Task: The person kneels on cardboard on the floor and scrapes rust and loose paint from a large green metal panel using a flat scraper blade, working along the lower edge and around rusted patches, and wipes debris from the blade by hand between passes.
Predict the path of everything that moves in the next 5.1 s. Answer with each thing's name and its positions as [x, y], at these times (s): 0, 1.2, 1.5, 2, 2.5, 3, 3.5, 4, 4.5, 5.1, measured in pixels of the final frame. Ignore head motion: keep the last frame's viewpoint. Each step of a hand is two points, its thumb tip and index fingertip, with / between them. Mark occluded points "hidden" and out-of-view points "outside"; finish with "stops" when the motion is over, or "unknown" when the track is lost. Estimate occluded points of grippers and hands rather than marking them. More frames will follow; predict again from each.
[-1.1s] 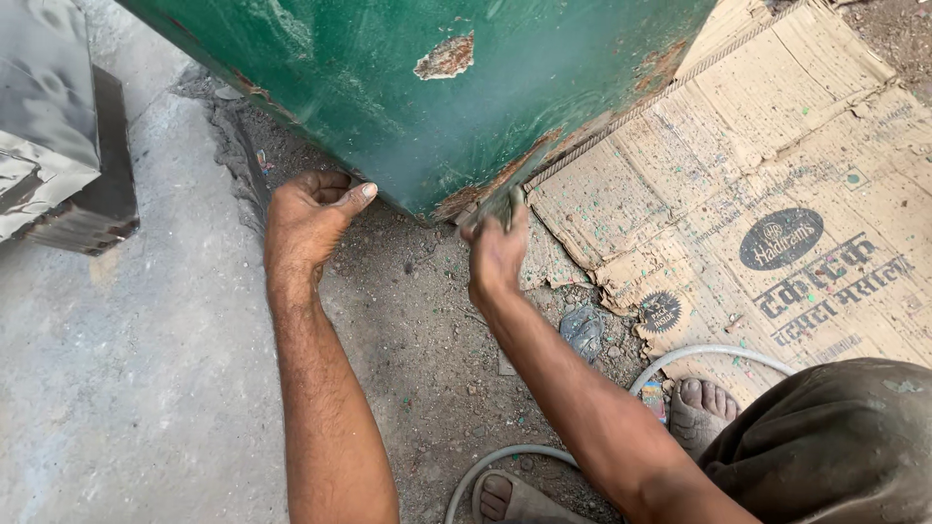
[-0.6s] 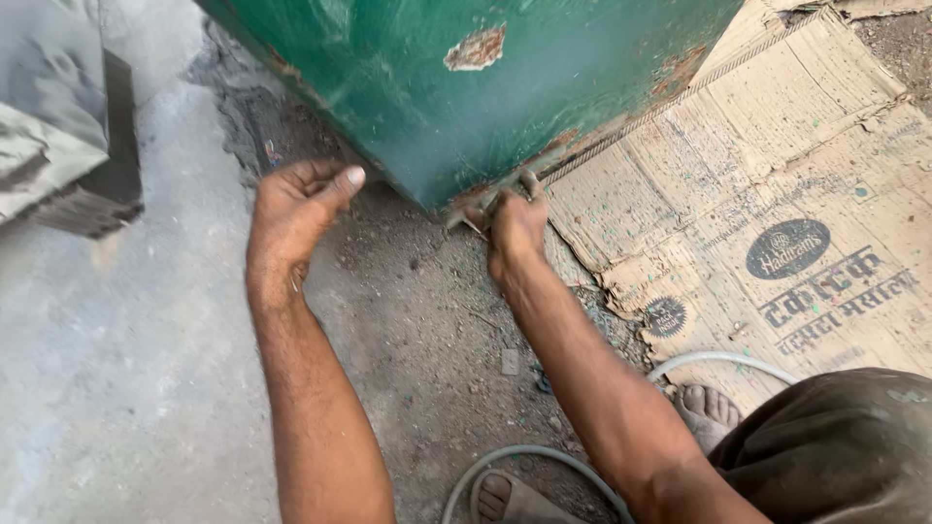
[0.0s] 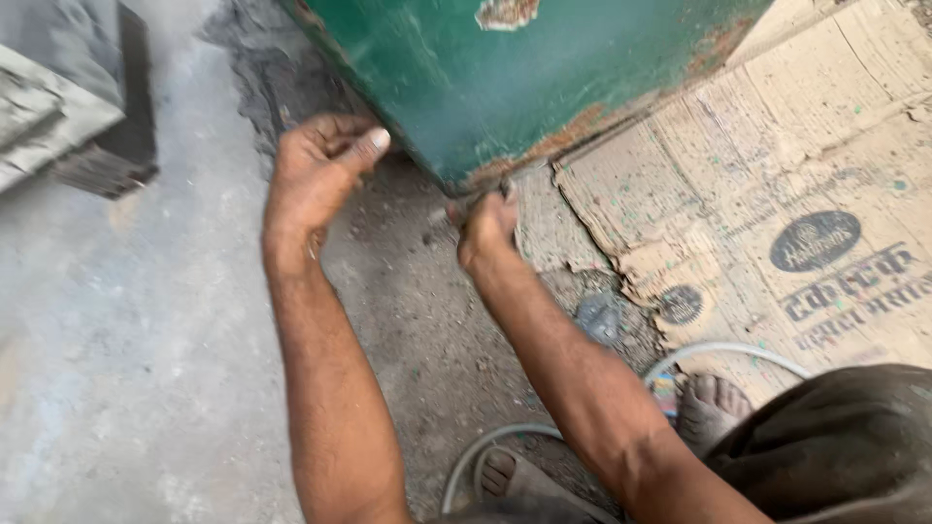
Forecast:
flat metal scraper blade: [469, 208] [429, 238] [431, 228] [440, 235] [459, 219] [500, 186] [564, 167] [629, 97] [618, 104] [572, 181]
left hand: [383, 137]/[374, 130] [410, 140]/[398, 130] [414, 144]/[402, 133] [412, 140]/[403, 135] [413, 147]/[402, 133] [431, 177]/[417, 166] [429, 169]/[412, 134] [445, 156]/[429, 117] [490, 150]/[477, 116] [597, 197]/[570, 215]
right hand: [476, 211]/[498, 184] [439, 228]/[448, 209] [437, 252]/[449, 222] [448, 250]/[458, 217] [465, 213]/[476, 192] [497, 198]/[511, 167] [557, 155]/[570, 143] [596, 140]/[624, 93] [608, 125]/[635, 76] [539, 272]/[575, 228]

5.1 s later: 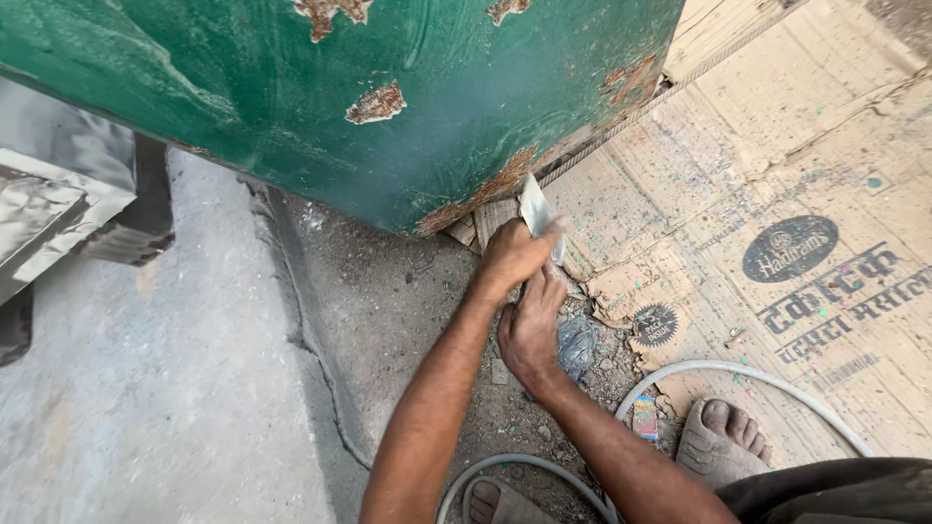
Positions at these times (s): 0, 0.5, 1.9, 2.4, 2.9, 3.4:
flat metal scraper blade: [537, 213] [633, 184] [503, 232] [574, 191] [696, 131] [712, 47]
left hand: [563, 225]/[543, 243] [583, 215]/[564, 142] [517, 234]/[540, 239] [576, 197]/[599, 197] [691, 156]/[738, 129] [550, 194]/[541, 190]
right hand: [514, 303]/[542, 258] [630, 223]/[610, 223] [537, 237]/[539, 257] [604, 228]/[599, 214] [771, 176]/[772, 149] [750, 49]/[750, 44]

